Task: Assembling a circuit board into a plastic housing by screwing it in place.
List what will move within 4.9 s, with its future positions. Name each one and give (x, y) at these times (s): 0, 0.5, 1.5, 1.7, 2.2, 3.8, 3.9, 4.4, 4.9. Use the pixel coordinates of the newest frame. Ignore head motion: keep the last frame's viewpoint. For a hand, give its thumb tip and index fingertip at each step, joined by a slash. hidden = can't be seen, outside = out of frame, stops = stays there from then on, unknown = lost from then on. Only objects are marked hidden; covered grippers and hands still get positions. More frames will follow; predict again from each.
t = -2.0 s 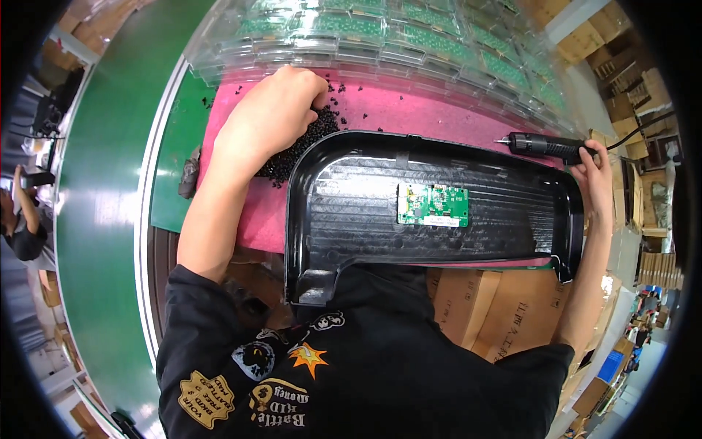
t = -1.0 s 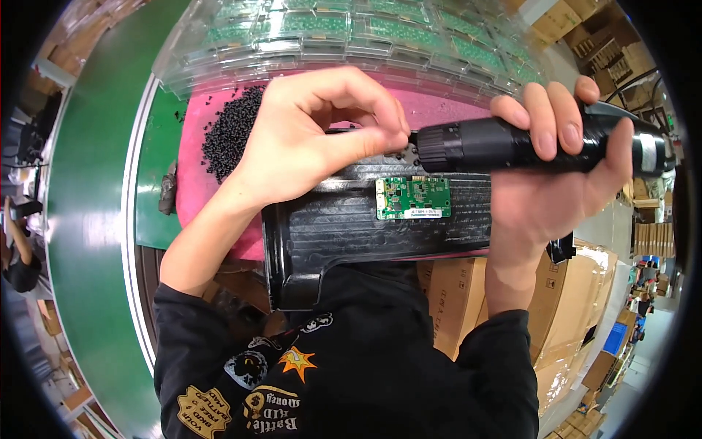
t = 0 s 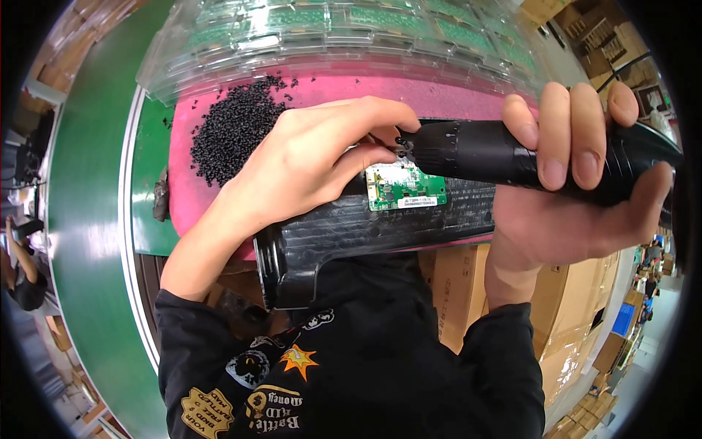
black electric screwdriver: (532, 156) (554, 168) (542, 122) (538, 158) (515, 200) (505, 182) (505, 184) (495, 178) (500, 159)
left hand: (388, 157)/(397, 125) (361, 137)/(367, 129) (371, 195)/(367, 183) (376, 191)/(375, 178) (384, 195)/(387, 173) (378, 176)/(376, 163) (378, 176)/(376, 164) (375, 179)/(373, 163) (368, 163)/(366, 151)
right hand: (666, 183)/(623, 97) (628, 167)/(581, 105) (526, 110)/(496, 88) (588, 155)/(543, 108) (630, 297)/(614, 170) (629, 258)/(582, 136) (627, 261)/(580, 138) (616, 257)/(560, 132) (603, 210)/(523, 103)

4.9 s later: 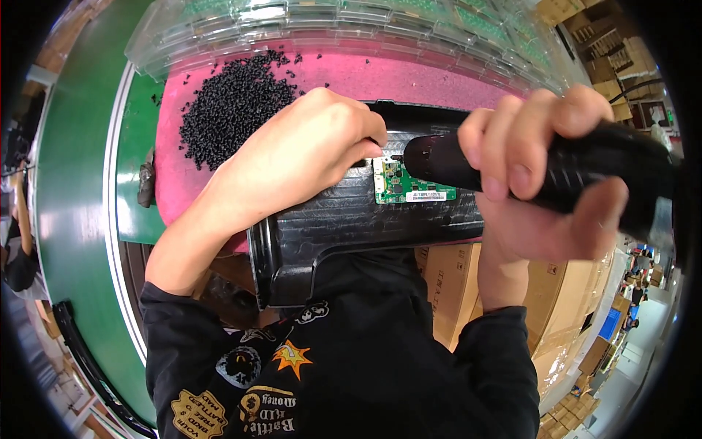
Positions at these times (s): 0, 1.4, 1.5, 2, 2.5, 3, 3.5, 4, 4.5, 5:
black electric screwdriver: (543, 168) (544, 215) (543, 222) (548, 233) (544, 233) (535, 221) (536, 220) (541, 160) (553, 208) (577, 197)
left hand: (377, 151)/(376, 138) (388, 184)/(394, 171) (392, 182)/(399, 174) (387, 179)/(401, 174) (379, 151)/(398, 138) (379, 130)/(376, 130) (389, 128)/(372, 130) (376, 163)/(375, 140) (395, 181)/(395, 168) (374, 201)/(408, 153)
right hand: (634, 237)/(576, 112) (637, 349)/(644, 213) (633, 351)/(647, 221) (622, 372)/(652, 248) (600, 347)/(608, 219) (578, 278)/(530, 166) (573, 277)/(520, 162) (507, 207)/(456, 113) (657, 295)/(652, 183) (625, 210)/(580, 146)

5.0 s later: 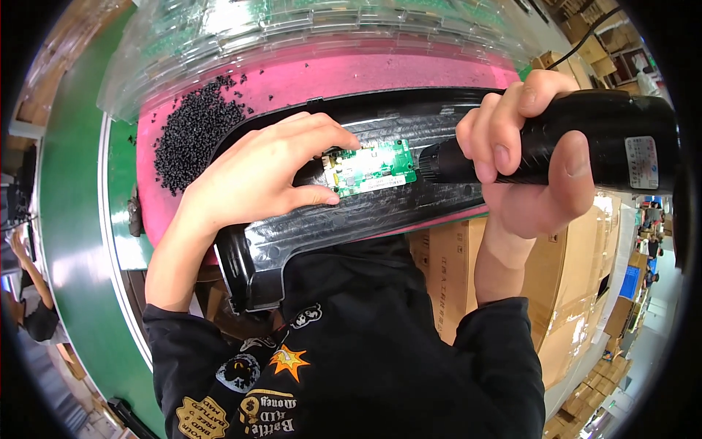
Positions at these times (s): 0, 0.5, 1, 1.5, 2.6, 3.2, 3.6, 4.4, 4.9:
black electric screwdriver: (543, 148) (546, 109) (478, 43) (487, 73) stops
black plastic housing: (375, 181) (375, 181) (369, 163) (231, 9) hidden hidden hidden hidden hidden
green circuit board: (371, 169) (371, 169) (339, 166) (149, 129) hidden hidden hidden hidden hidden
taped cardboard box: (570, 274) (570, 274) (570, 274) (570, 274) (556, 269) (595, 318) (547, 291) (562, 294) (570, 281)
left hand: (332, 197)/(356, 144) (312, 142)/(324, 110) (263, 128)/(266, 109) (53, 215)/(39, 194) (79, 199)/(68, 188) (553, 180)/(561, 120) (488, 316)/(503, 316) (546, 296)/(558, 243) (547, 228)/(564, 201)
right hand: (592, 144)/(517, 84) (495, 117)/(452, 73) (528, 37)/(514, 34) outside/(526, 429) (605, 275)/(592, 285) (549, 367)/(532, 393) (470, 324)/(493, 330) (533, 314)/(538, 331) (545, 265)/(552, 280)

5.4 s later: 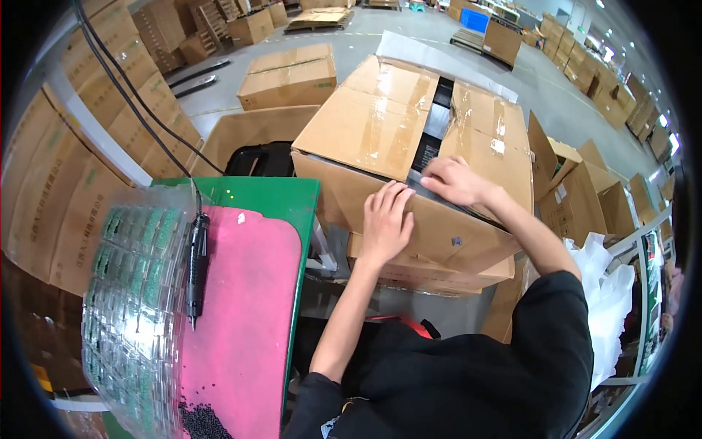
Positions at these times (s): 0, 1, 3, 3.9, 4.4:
taped cardboard box: (422, 159) (428, 172) (298, 286) stops
green circuit board: hidden hidden hidden (109, 254) (103, 301)
left hand: (411, 212)/(413, 194) (397, 298)/(402, 277) unknown
right hand: (426, 175)/(429, 167) (406, 111)/(396, 115) (259, 302)/(248, 304) (125, 254)/(112, 254) (92, 289)/(92, 289)

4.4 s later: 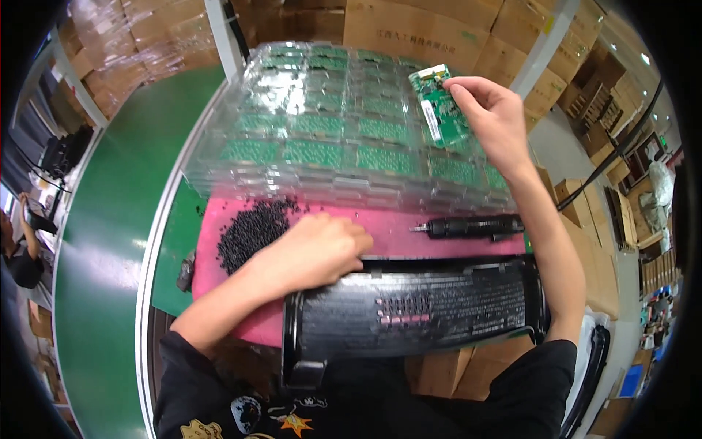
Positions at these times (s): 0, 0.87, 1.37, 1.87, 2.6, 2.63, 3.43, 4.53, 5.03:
black electric screwdriver: (472, 227) (472, 227) (472, 227) (472, 227) (484, 223) (485, 219) (483, 310) (469, 319) (503, 303)
green circuit board: (441, 106) (422, 273) (409, 306) stops
left hand: (362, 274)/(356, 251) (391, 296)/(404, 235) (371, 323)/(389, 285) (367, 321)/(383, 285) (303, 244)/(308, 234) (303, 242)/(307, 234) (380, 275)/(385, 265) (385, 289)/(392, 282) (375, 299)/(381, 293)
right hand: (454, 89)/(446, 86) (454, 297)/(463, 254) (438, 324)/(440, 288) (438, 324)/(439, 289) (528, 220)/(533, 207) (530, 215)/(540, 202) (587, 346)/(574, 283) (555, 388)/(561, 316) (561, 330)/(539, 272)

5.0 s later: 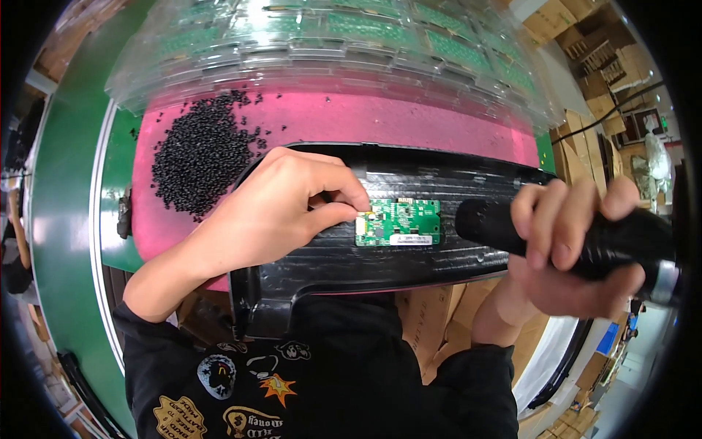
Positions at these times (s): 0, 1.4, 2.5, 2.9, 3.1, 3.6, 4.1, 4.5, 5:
black electric screwdriver: (559, 239) (525, 252) (508, 189) (502, 176) (498, 234) (547, 261) (560, 252) (556, 250) (563, 244)
left hand: (354, 216)/(363, 207) (361, 213)/(372, 197) (341, 163)/(355, 139) (346, 198)/(366, 166) (351, 213)/(375, 179) (327, 194)/(349, 166) (299, 198)/(319, 177) (294, 198)/(311, 183) (350, 216)/(354, 202)
right hand: (635, 303)/(616, 201) (625, 362)/(632, 225) (575, 207)/(478, 117) (523, 203)/(443, 113) (632, 293)/(563, 154) (611, 334)/(589, 214) (609, 291)/(574, 200) (590, 297)/(557, 208) (594, 285)/(546, 196)

